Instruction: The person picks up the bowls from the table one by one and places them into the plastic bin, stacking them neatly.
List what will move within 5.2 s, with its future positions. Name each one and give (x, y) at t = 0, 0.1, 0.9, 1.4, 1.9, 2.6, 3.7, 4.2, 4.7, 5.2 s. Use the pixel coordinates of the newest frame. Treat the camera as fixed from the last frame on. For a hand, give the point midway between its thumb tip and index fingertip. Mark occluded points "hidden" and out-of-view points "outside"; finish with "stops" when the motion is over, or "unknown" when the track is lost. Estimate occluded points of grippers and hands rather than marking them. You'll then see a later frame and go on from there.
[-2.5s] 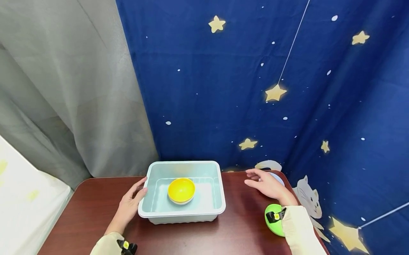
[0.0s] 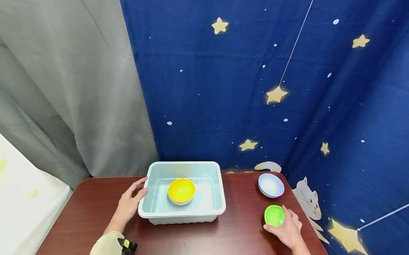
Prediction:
green plastic bowl: (276, 218) (276, 218) (274, 213) (271, 202) (268, 188) (251, 177) (223, 164) (211, 164) (197, 168) (190, 173)
right hand: (271, 217) (271, 218) (270, 213) (267, 202) (262, 187) (245, 175) (216, 164) (204, 165) (190, 169) (184, 174)

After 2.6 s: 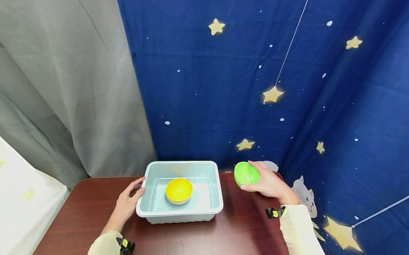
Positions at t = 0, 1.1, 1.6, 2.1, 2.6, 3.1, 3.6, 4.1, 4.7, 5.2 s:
green plastic bowl: (247, 175) (220, 163) (208, 163) (194, 167) (187, 171) (179, 175) (175, 179) (173, 178) (172, 181) (173, 183)
right hand: (242, 174) (214, 163) (201, 165) (188, 169) (181, 173) (172, 180) (168, 182) (167, 180) (167, 183) (167, 185)

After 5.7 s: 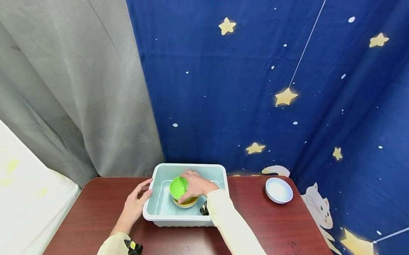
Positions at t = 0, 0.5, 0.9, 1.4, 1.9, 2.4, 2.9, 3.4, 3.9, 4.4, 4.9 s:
right hand: (175, 190) (177, 192) (178, 193) (178, 193) (177, 191) (179, 186) (176, 180) (186, 173) (199, 167) (216, 166) (231, 167)

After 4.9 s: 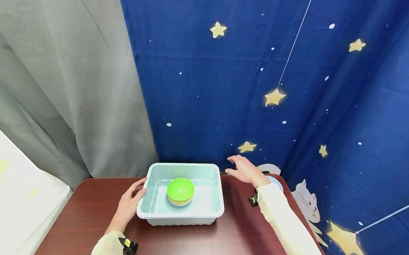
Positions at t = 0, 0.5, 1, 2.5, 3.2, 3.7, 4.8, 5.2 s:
pale blue plastic bowl: (275, 184) (275, 184) (275, 184) (266, 186) (267, 186) (267, 185) (265, 187) (261, 185)
right hand: (224, 165) (237, 164) (248, 167) (259, 179) (260, 183) (261, 185) (260, 184) (256, 182)

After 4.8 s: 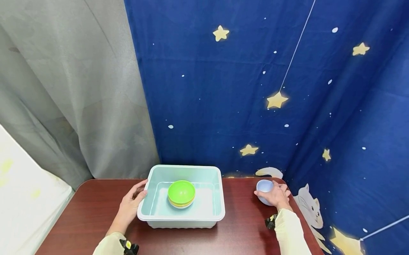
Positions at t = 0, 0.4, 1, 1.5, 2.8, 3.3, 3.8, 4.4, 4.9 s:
pale blue plastic bowl: (267, 191) (263, 189) (259, 183) (256, 179) (235, 168) (223, 169) (213, 170) (199, 176) (192, 180)
right hand: (262, 188) (258, 185) (254, 179) (250, 176) (228, 166) (215, 168) (205, 170) (192, 176) (185, 179)

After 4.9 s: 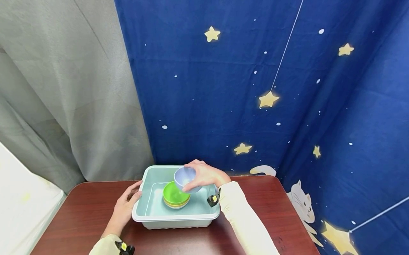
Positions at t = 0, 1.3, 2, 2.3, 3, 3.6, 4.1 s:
pale blue plastic bowl: (187, 179) (175, 186) (175, 188) stops
right hand: (180, 179) (169, 187) (168, 190) stops

